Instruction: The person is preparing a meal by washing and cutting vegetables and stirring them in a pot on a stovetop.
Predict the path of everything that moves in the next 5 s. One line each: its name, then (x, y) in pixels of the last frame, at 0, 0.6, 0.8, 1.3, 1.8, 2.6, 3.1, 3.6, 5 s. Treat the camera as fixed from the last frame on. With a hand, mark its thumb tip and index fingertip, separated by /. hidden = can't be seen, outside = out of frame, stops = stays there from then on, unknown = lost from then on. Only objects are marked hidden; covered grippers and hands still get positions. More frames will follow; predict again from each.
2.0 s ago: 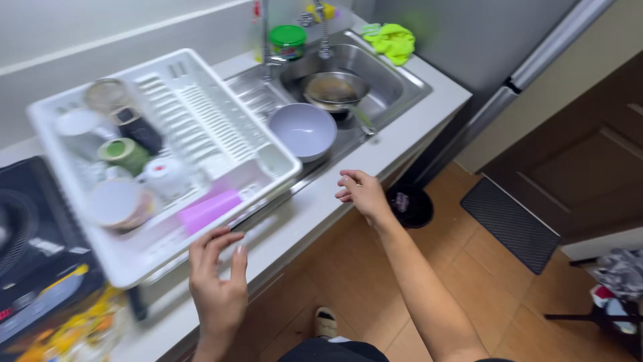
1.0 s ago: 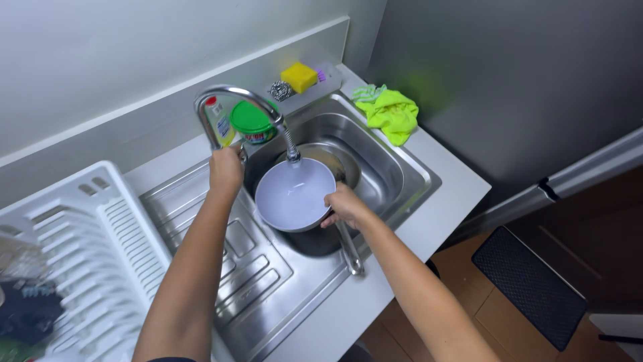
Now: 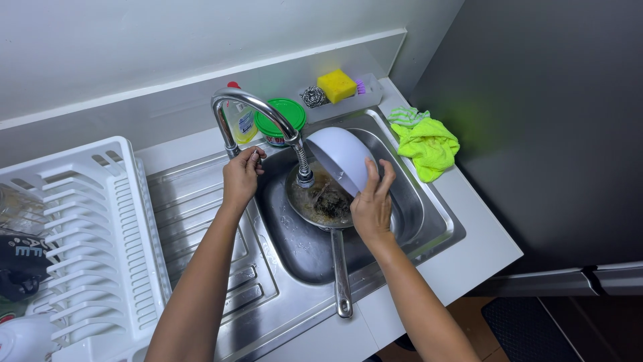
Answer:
lavender bowl: (342, 159) (306, 198) (306, 200) (303, 200) (303, 201) (302, 202) (301, 202) (302, 204) (248, 325)
chrome faucet lever: (255, 158) hidden hidden hidden hidden hidden hidden hidden (229, 159)
left hand: (257, 153)/(263, 154) (267, 136)/(265, 138) (266, 140)/(264, 144) (266, 139)/(265, 142) (265, 139)/(265, 143) (265, 139)/(266, 142) (265, 139)/(266, 143) (267, 140)/(266, 144) outside/(144, 347)
right hand: (366, 190)/(370, 157) (330, 223)/(335, 204) (328, 225)/(337, 202) (327, 224)/(337, 201) (328, 223)/(335, 202) (327, 223)/(331, 204) (327, 223)/(330, 205) (327, 224)/(331, 205) (303, 328)/(289, 303)

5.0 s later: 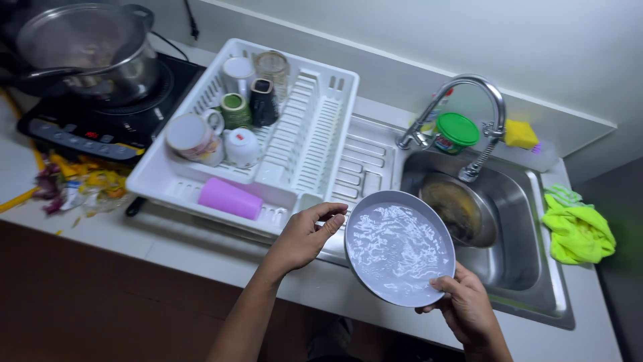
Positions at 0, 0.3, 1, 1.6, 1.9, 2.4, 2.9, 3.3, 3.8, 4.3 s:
lavender bowl: (400, 248) (289, 268) outside outside outside outside stops
black slotted spatula: (45, 74) (45, 74) (45, 74) (45, 74) (45, 74) (65, 83) (12, 39) (32, 14) (3, 22) (13, 46)
steel pot with black handles: (88, 52) (88, 52) (88, 52) (88, 52) (88, 52) (88, 52) (82, 58) (70, 58) (64, 57) (60, 61)
left hand: (344, 217)/(346, 208) (203, 253)/(229, 242) outside outside outside (95, 118)/(110, 127) (72, 110)/(85, 109) (49, 108)/(64, 106) (44, 105)/(57, 108) (43, 108)/(49, 110)
right hand: (435, 280)/(425, 260) (340, 295)/(335, 272) (38, 214)/(36, 205) outside/(12, 161) (30, 171)/(56, 175) (106, 110)/(114, 116) (88, 72)/(69, 55) (117, 34)/(95, 29) (87, 17)/(68, 20) (63, 23)/(80, 31)

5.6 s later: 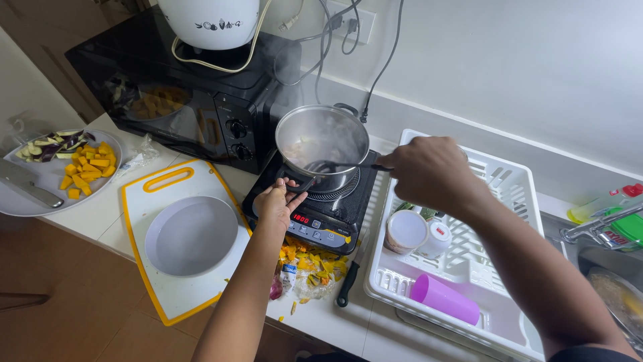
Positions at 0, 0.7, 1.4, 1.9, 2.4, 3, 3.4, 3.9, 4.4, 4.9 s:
black slotted spatula: (352, 166) (345, 162) (362, 147) (353, 161) (360, 136) (362, 162) (358, 118) (363, 159) (353, 133) (341, 156)
right hand: (408, 173)/(379, 165) (406, 169)/(367, 157) (383, 150)/(377, 147) (410, 159)/(378, 156) (388, 152)/(371, 143) (420, 166)/(391, 157) (395, 134)/(376, 121) (396, 143)/(390, 148) (383, 153)/(373, 151) (400, 183)/(369, 163)

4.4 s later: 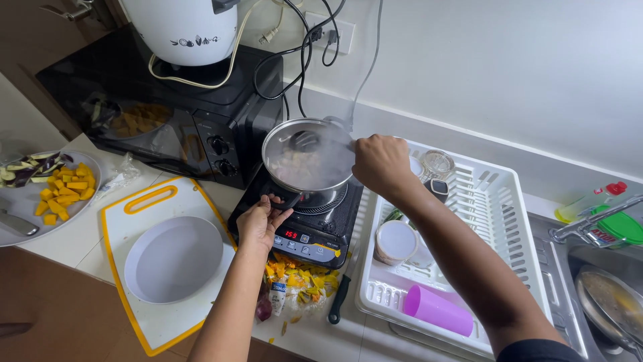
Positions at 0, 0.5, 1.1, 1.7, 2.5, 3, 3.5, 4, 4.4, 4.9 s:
black slotted spatula: (337, 143) (325, 167) (352, 157) (337, 159) (347, 184) (330, 155) (322, 139) (357, 156) (330, 150) (330, 165)
left hand: (268, 197)/(275, 197) (265, 195)/(273, 197) (266, 196)/(273, 198) (273, 203)/(278, 203) (271, 187)/(275, 189) (246, 171)/(254, 175) stops
right hand: (367, 162)/(357, 160) (385, 193)/(353, 173) (376, 173)/(369, 168) (349, 176)/(359, 178) (368, 192)/(361, 188) (356, 180)/(341, 162) (353, 155)/(334, 140) (419, 167)/(386, 151) (362, 166)/(342, 155) (357, 173)/(349, 166)

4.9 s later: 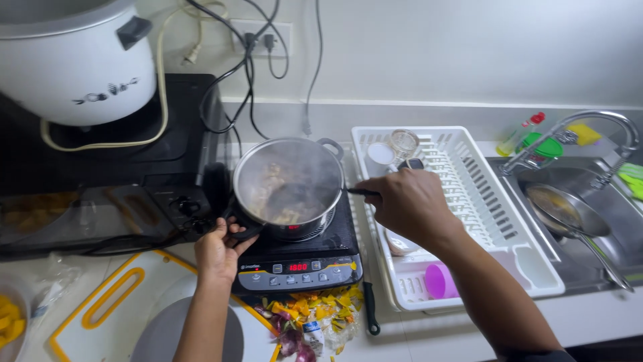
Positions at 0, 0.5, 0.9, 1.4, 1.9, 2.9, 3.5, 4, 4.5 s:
black slotted spatula: (337, 191) (326, 190) (333, 179) (314, 175) (314, 195) (332, 200) (341, 186) (295, 200) (319, 183)
right hand: (371, 191)/(356, 185) (361, 204)/(339, 191) (354, 198)/(355, 194) (343, 186)/(337, 184) (347, 217)/(330, 198) (356, 225)/(349, 216) (375, 197)/(355, 186) (350, 221)/(320, 200) (382, 196)/(347, 184)

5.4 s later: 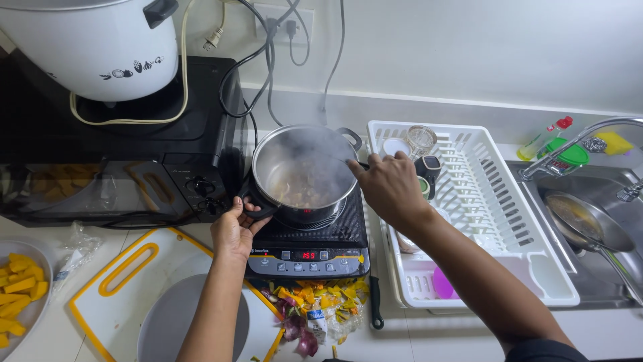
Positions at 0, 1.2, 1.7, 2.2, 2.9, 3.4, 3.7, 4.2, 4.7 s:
black slotted spatula: (347, 161) (361, 176) (356, 185) (325, 177) (357, 150) (326, 196) (356, 165) (331, 191) (338, 178)
left hand: (237, 196)/(248, 202) (238, 195)/(248, 200) (238, 194)/(248, 198) (240, 196)/(245, 197) (237, 194)/(247, 198) (235, 196)/(241, 196) (235, 196)/(241, 195) (232, 194)/(239, 197) (164, 302)/(142, 295)
right hand: (358, 172)/(350, 160) (397, 182)/(386, 189) (391, 200)/(382, 200) (356, 188)/(345, 183) (402, 170)/(382, 160) (372, 218)/(360, 204) (404, 180)/(393, 187) (384, 204)/(365, 195) (398, 196)/(388, 180)

